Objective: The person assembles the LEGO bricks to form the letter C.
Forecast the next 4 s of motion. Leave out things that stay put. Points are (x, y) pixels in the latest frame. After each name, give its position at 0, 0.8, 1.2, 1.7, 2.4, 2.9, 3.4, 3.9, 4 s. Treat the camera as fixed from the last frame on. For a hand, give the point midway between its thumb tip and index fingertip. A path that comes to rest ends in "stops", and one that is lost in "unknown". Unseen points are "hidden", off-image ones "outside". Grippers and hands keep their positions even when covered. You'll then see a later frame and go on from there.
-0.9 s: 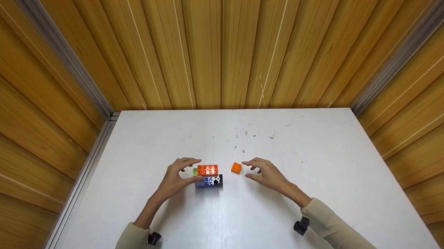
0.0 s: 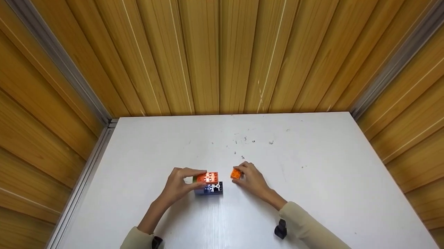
small orange square LEGO brick: (236, 174) (222, 183) (220, 181) (219, 179) (220, 178) (221, 178) stops
right hand: (237, 177) (223, 188) (221, 185) (220, 184) (221, 181) (222, 182) (222, 184) (227, 180) (227, 182)

